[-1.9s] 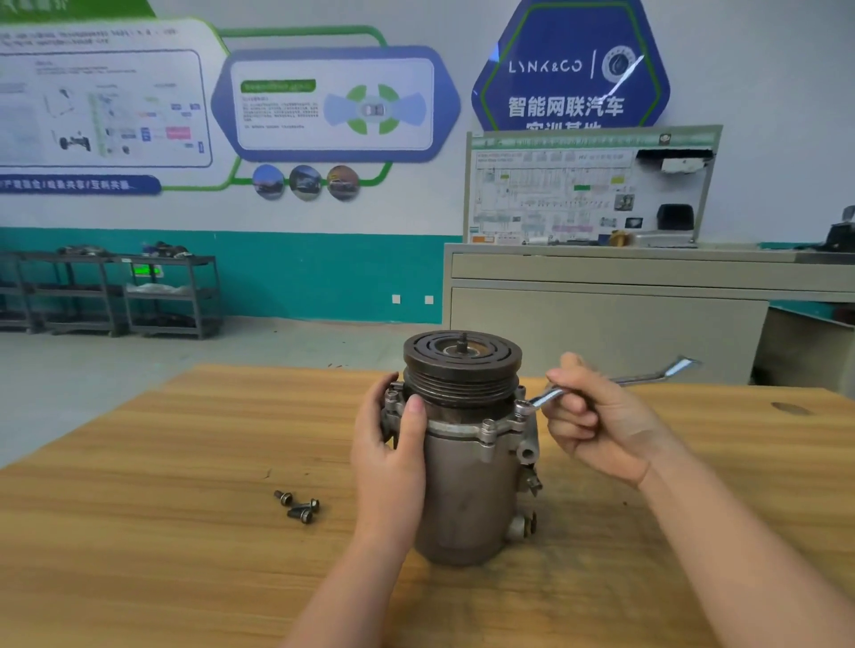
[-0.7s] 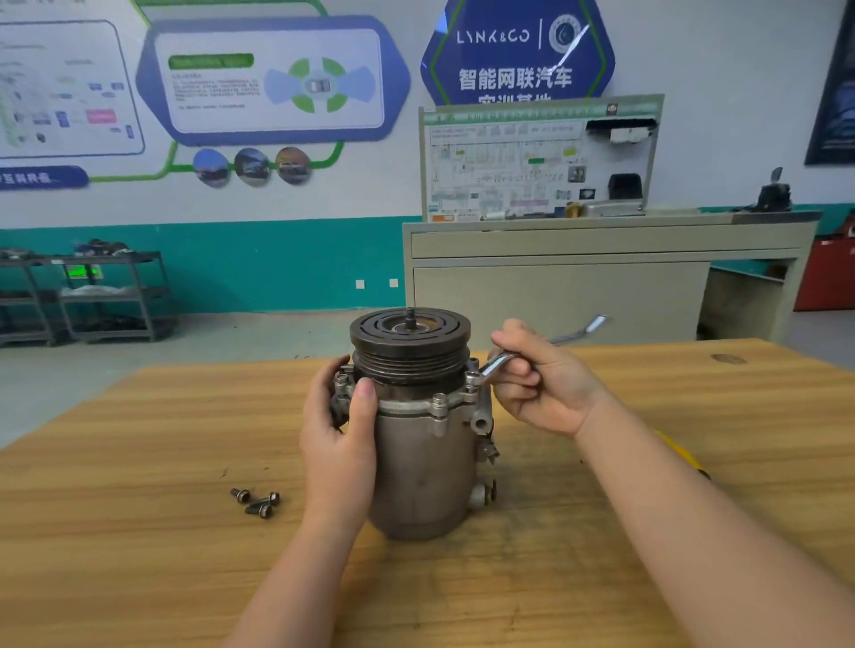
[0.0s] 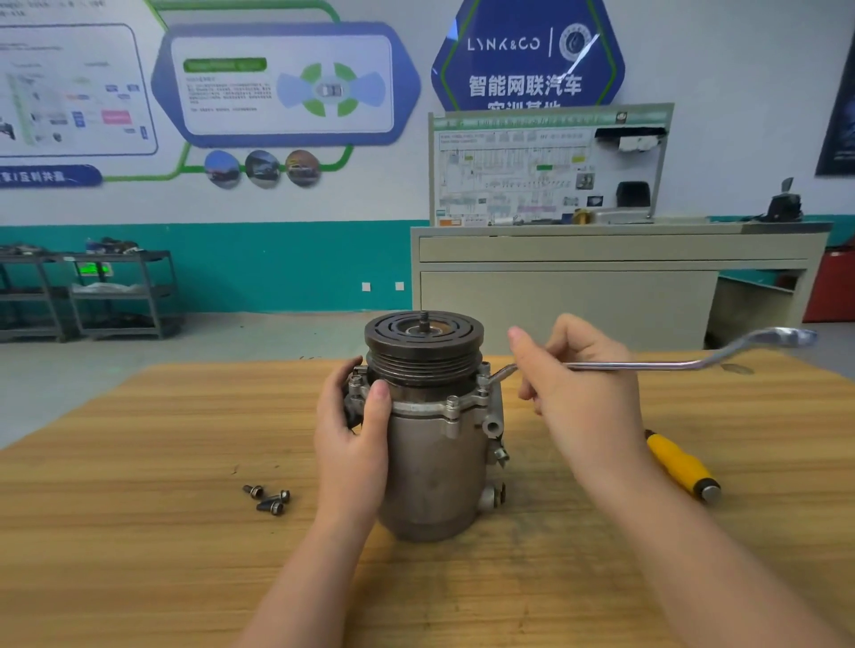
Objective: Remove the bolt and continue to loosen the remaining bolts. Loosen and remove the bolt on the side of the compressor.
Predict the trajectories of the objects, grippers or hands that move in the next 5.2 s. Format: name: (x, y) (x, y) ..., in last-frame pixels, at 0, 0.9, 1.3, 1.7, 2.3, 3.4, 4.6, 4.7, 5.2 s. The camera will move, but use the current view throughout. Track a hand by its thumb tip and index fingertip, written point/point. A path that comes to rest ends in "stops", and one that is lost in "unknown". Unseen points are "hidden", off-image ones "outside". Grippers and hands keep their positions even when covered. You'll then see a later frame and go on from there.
silver offset ring wrench: (639, 366) (596, 330) (621, 365) (638, 406) (640, 396) (565, 412) (532, 430) (530, 431) (522, 424)
right hand: (513, 327)/(549, 379) (522, 313)/(550, 327) (498, 335)/(543, 376) (513, 361)/(550, 389) (547, 325)/(538, 350) (474, 391)/(526, 377) (473, 387)/(523, 379) stops

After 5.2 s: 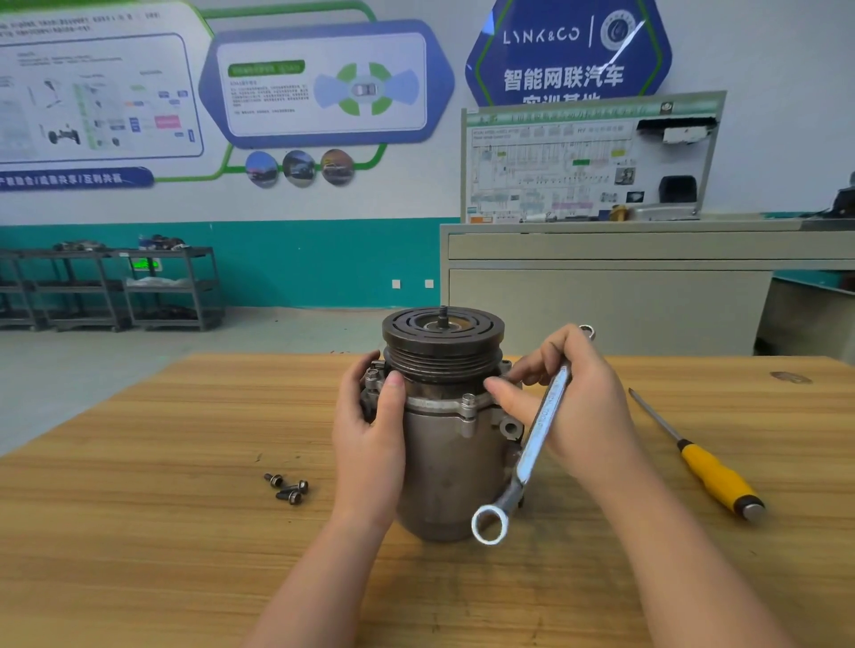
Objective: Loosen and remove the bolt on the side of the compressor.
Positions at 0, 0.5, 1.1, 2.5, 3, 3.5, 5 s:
silver offset ring wrench: (541, 428) (535, 433) (551, 441) (563, 445) (554, 470) (665, 429) (641, 405)
short steel bolt: (505, 369) (506, 370) (503, 369) (503, 368) (472, 374) hidden hidden
left hand: (395, 372)/(391, 351) (394, 373)/(392, 352) (396, 376)/(390, 348) (478, 409)/(472, 388) (476, 398)/(493, 389) (265, 442)/(250, 468) (356, 351)/(390, 352)
right hand: (486, 386)/(548, 379) (488, 386)/(536, 384) (489, 382)/(545, 383) (499, 379)/(555, 378) (471, 380)/(531, 385) (610, 326)/(506, 348) (489, 369)/(522, 393)

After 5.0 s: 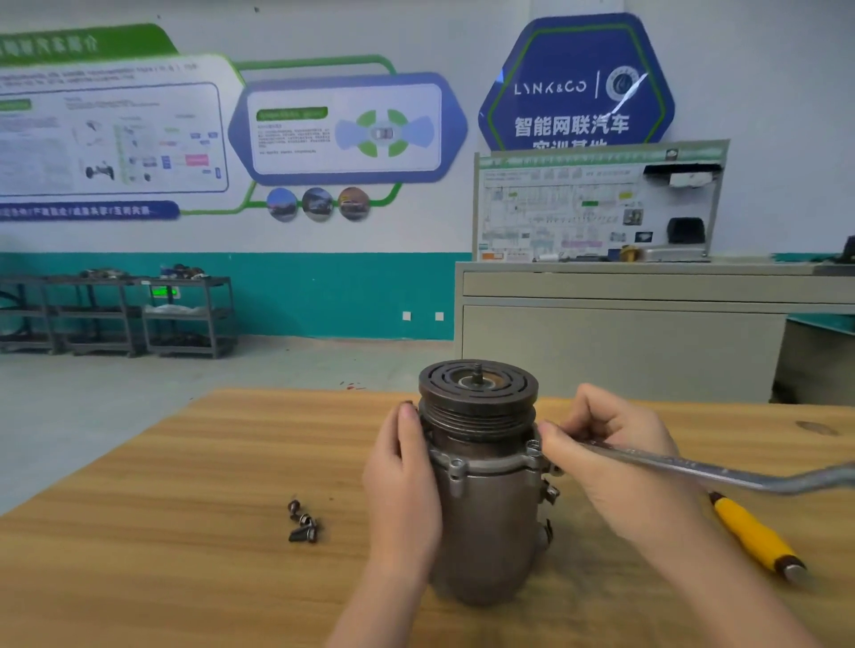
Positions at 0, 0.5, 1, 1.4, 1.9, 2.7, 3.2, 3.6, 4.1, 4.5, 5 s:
silver offset ring wrench: (688, 468) (694, 435) (562, 400) (658, 370) (696, 433) (574, 406) (691, 421) (713, 511) (628, 396) (716, 450) (666, 458)
left hand: (406, 402)/(432, 400) (452, 460)/(399, 409) (431, 428)/(406, 400) (433, 444)/(404, 397) (432, 443)/(404, 401) (428, 446)/(392, 401) (425, 447)/(408, 415) (432, 442)/(407, 412) (425, 450)/(409, 412) stops
right hand: (535, 424)/(570, 450) (571, 388)/(567, 422) (533, 383)/(548, 399) (636, 323)/(650, 365) (587, 390)/(647, 445) (553, 379)/(562, 404) (593, 391)/(631, 442) (564, 431)/(612, 472) (575, 369)/(603, 386) (598, 405)/(629, 453) (557, 407)/(599, 460)

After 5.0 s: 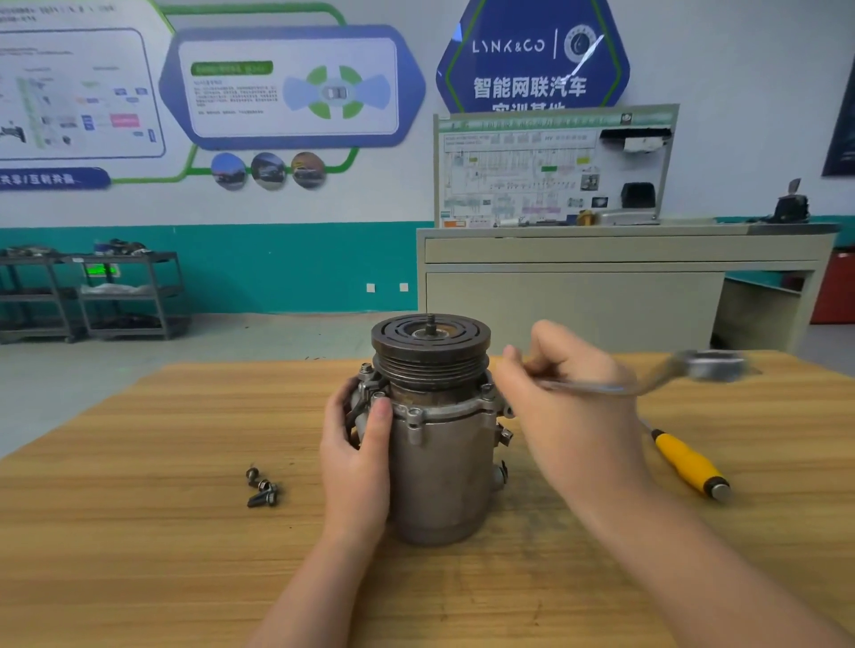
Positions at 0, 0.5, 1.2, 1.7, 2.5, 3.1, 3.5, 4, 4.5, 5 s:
silver offset ring wrench: (608, 387) (633, 392) (633, 358) (649, 430) (628, 352) (575, 364) (586, 363) (592, 371) (651, 327) (617, 372)
left hand: (381, 401)/(367, 374) (378, 403)/(365, 372) (380, 402)/(366, 372) (381, 403)/(369, 374) (379, 403)/(368, 373) (379, 402)/(367, 372) (379, 405)/(353, 360) (387, 404)/(361, 358) (387, 404)/(363, 359) (451, 440)/(359, 362)
right hand: (508, 349)/(547, 394) (534, 367)/(578, 390) (545, 327)/(571, 376) (517, 375)/(554, 407) (532, 334)/(578, 366) (530, 364)/(548, 361) (562, 318)/(562, 351) (585, 334)/(570, 374) (646, 306)/(615, 312) (557, 356)/(525, 363)

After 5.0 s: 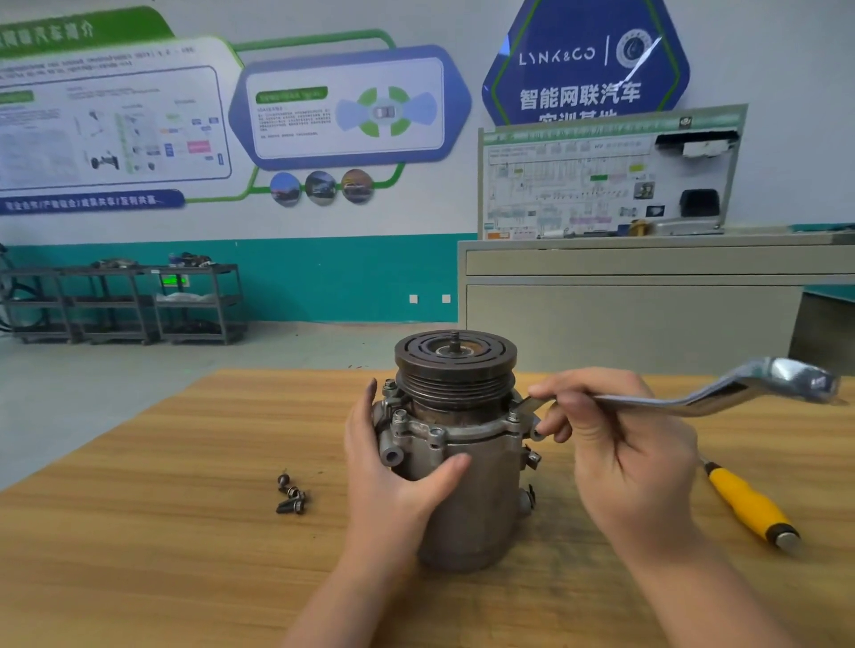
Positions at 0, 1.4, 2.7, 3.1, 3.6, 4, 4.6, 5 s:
silver offset ring wrench: (648, 404) (672, 363) (658, 363) (508, 482) (624, 356) (652, 355) (641, 383) (644, 352)
right hand: (579, 383)/(547, 388) (646, 345)/(624, 355) (643, 344)/(617, 360) (486, 425)/(488, 424) (613, 342)/(606, 344) (579, 355)/(566, 359) (629, 361)/(605, 361) (622, 339)/(605, 345)

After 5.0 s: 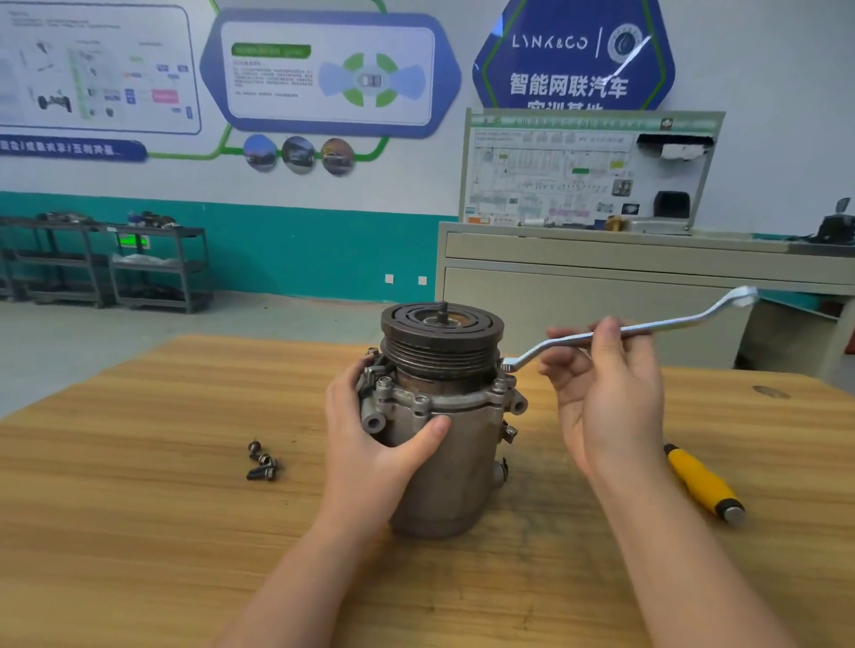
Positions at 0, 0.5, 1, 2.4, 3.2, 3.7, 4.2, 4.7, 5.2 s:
silver offset ring wrench: (625, 331) (467, 454) (597, 342) (631, 332) (612, 349) (654, 345) (655, 425) (612, 351) (582, 368)
right hand: (605, 319)/(589, 323) (480, 394)/(468, 387) (594, 329)/(577, 328) (623, 317)/(619, 321) (601, 336)/(576, 336) (622, 319)/(605, 330) (585, 367)/(550, 392) (549, 346)/(546, 358) (488, 386)/(486, 382)

